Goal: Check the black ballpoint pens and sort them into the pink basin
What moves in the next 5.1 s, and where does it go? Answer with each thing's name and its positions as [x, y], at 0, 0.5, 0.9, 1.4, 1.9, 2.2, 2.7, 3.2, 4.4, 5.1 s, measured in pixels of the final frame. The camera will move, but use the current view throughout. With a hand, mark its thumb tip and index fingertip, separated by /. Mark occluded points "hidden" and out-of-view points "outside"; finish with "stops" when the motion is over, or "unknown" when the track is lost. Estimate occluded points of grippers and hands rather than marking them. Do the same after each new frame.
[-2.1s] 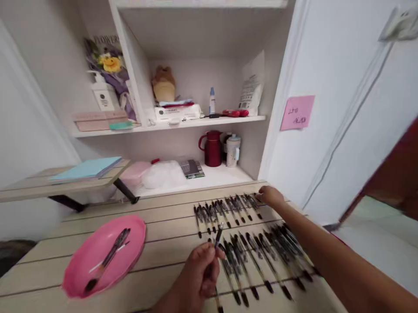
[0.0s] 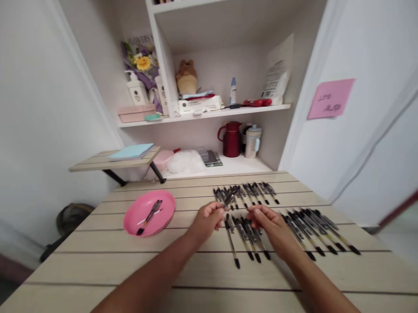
black ballpoint pen: [226, 203] [151, 211] [151, 210] [153, 213] stops
black ballpoint pen: [272, 193] [272, 193] [272, 193] [272, 193] [269, 190] [240, 189] [214, 204] [214, 203] [236, 217] [237, 217]
clear and black pen cap: [233, 191] [158, 203] stops
clear and black pen cap: hidden hidden hidden hidden [265, 184] [235, 180] [271, 186] stops
left hand: [225, 211]/[228, 212] [147, 209]/[145, 216] [162, 207]/[159, 201] [231, 222]/[232, 221] [224, 214]/[225, 211] [224, 207]/[224, 202] [215, 204]/[218, 206] [216, 204]/[219, 207] [236, 222]/[239, 227] [237, 223]/[241, 228]
right hand: [254, 212]/[248, 211] [246, 219]/[243, 221] [245, 221]/[246, 227] [263, 203]/[263, 205] [275, 196]/[275, 196] [249, 200]/[249, 204] [273, 190]/[276, 185] [280, 192]/[277, 187] [247, 200]/[246, 198] [247, 203]/[247, 206]

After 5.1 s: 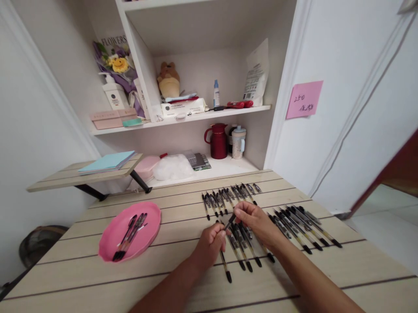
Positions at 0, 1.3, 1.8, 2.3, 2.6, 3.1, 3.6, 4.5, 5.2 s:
black ballpoint pen: [226, 227] [225, 226] [225, 226] [225, 224] [224, 222] [224, 222] [224, 224] [221, 225] [174, 204]
clear and black pen cap: [257, 188] [257, 188] [257, 188] [257, 188] [258, 187] [259, 187] [248, 196] [230, 214] [185, 190]
left hand: [226, 233]/[230, 238] [225, 233]/[230, 235] [225, 233]/[229, 237] [225, 232]/[229, 236] [223, 231]/[227, 234] [222, 230]/[226, 235] [224, 232]/[228, 236] [222, 232]/[227, 237] [173, 210]/[176, 210]
right hand: [235, 211]/[235, 214] [235, 213]/[234, 213] [235, 213]/[233, 211] [234, 213]/[232, 216] [244, 189]/[243, 190] [260, 188]/[260, 188] [244, 199]/[244, 195] [227, 218]/[227, 217] [262, 262]/[260, 260]

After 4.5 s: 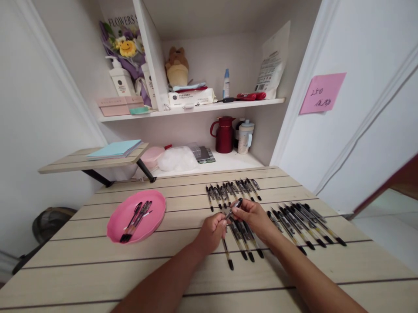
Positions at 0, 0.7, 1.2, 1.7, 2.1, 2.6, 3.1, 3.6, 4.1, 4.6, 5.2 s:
black ballpoint pen: [225, 216] [180, 193] [136, 218] [138, 215] [144, 216] stops
black ballpoint pen: [253, 190] [253, 190] [253, 190] [253, 190] [253, 190] [253, 190] [255, 189] [240, 184] [205, 204] [209, 205] [228, 209]
clear and black pen cap: [235, 206] [191, 180] [145, 206] [146, 204] [151, 203] stops
clear and black pen cap: hidden hidden hidden hidden hidden hidden [250, 182] [234, 173] [255, 181] stops
left hand: [227, 222]/[230, 227] [179, 199]/[181, 199] [135, 222]/[135, 225] [135, 217]/[134, 224] [190, 210]/[191, 211] [213, 205]/[217, 214] [215, 205]/[218, 214] [216, 204]/[218, 204] [208, 200]/[209, 202] [210, 200]/[214, 203] [228, 216]/[234, 215]
right hand: [232, 210]/[232, 208] [265, 252]/[263, 251] [284, 277]/[284, 280] [282, 272]/[285, 286] [282, 272]/[284, 285] [271, 193]/[271, 195] [261, 189]/[263, 189] [246, 196]/[245, 200] [259, 183]/[261, 179] [265, 189]/[263, 183] [243, 195]/[241, 193]

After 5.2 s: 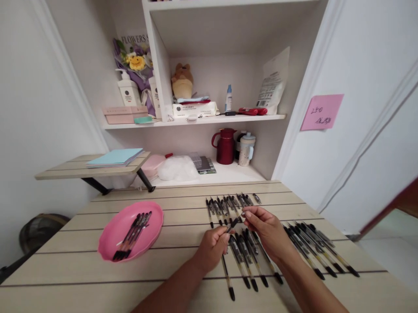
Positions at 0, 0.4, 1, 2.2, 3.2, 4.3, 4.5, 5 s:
clear and black pen cap: [257, 198] [257, 198] [257, 198] [257, 198] [255, 199] [247, 211] [244, 218] [239, 223]
left hand: [229, 235]/[235, 234] [230, 237]/[236, 238] [231, 239]/[238, 239] [231, 239]/[236, 248] [228, 236]/[234, 238] [229, 238]/[235, 240] stops
right hand: [246, 213]/[243, 210] [243, 219]/[240, 218] [242, 222]/[240, 220] [240, 227]/[239, 223] [255, 196]/[256, 198] [244, 214]/[247, 211] [241, 219]/[242, 214] [234, 226]/[234, 222]

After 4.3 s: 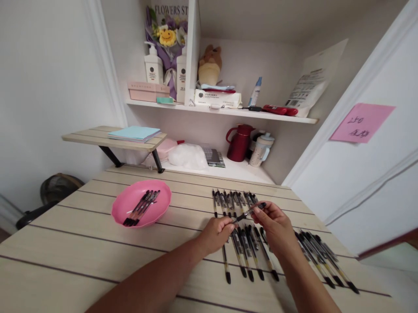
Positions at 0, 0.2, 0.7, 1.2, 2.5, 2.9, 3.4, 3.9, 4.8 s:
black ballpoint pen: [235, 221] [236, 221] [235, 222] [234, 222] [146, 202] [151, 207] stops
black ballpoint pen: [256, 205] [256, 205] [256, 205] [256, 205] [256, 205] [256, 205] [256, 205] [257, 198] [207, 207]
clear and black pen cap: [257, 207] [252, 212] [247, 216] [246, 216] [156, 196] stops
left hand: [234, 227]/[238, 231] [235, 228]/[238, 234] [235, 229]/[240, 233] [234, 229]/[238, 232] [152, 207]/[149, 209] [204, 210]/[203, 214] [221, 216]/[223, 222] [222, 215]/[224, 220] [210, 202]/[211, 208]
right hand: [255, 209]/[257, 206] [250, 213]/[250, 208] [242, 217]/[241, 214] [241, 217]/[240, 214] [305, 302]/[297, 294] [300, 294]/[293, 292] [261, 210]/[263, 215] [259, 208]/[259, 212] [259, 201]/[261, 205]

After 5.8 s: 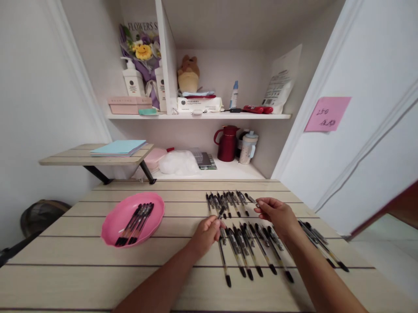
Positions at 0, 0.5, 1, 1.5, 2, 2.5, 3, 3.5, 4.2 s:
black ballpoint pen: [217, 218] [229, 226] [229, 227] [230, 228] [233, 229] stops
left hand: [221, 222]/[224, 229] [229, 234]/[232, 241] [228, 233]/[232, 242] [230, 235]/[231, 244] [232, 236]/[236, 245] [233, 237]/[236, 247] stops
right hand: [258, 202]/[256, 203] [243, 210]/[243, 205] [240, 215]/[242, 207] [241, 215]/[243, 208] [242, 220]/[239, 214] [247, 219]/[239, 213] [243, 222]/[244, 221] [244, 222]/[239, 217] [244, 223]/[241, 219]

